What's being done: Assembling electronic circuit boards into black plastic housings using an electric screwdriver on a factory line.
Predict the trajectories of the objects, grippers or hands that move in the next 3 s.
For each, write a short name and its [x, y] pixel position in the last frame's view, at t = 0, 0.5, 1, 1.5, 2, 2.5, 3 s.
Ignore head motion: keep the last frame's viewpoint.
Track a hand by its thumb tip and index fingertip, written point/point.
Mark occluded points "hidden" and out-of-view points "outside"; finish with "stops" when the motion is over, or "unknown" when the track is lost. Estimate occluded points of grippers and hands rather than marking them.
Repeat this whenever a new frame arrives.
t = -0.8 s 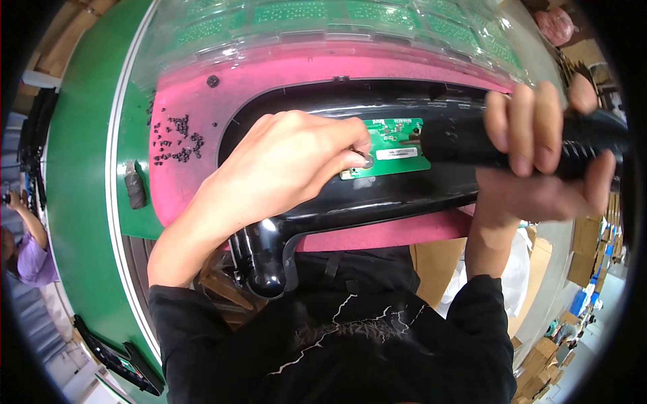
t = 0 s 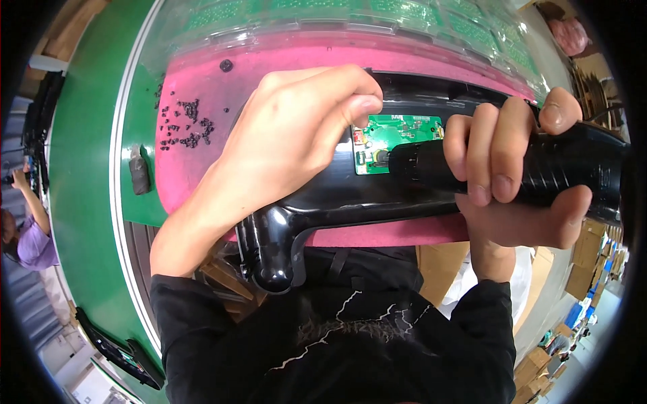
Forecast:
black electric screwdriver: [511, 170] [430, 200] [401, 231] [497, 200] [498, 163] [474, 104] [532, 211]
left hand: [367, 100]/[365, 101] [339, 124]/[338, 114] [337, 146]/[330, 131] [358, 168]/[355, 149] [348, 115]/[327, 120] [333, 136]/[324, 123] [365, 164]/[367, 144]
right hand: [589, 239]/[563, 118] [471, 275]/[429, 87] [373, 312]/[372, 101] unknown

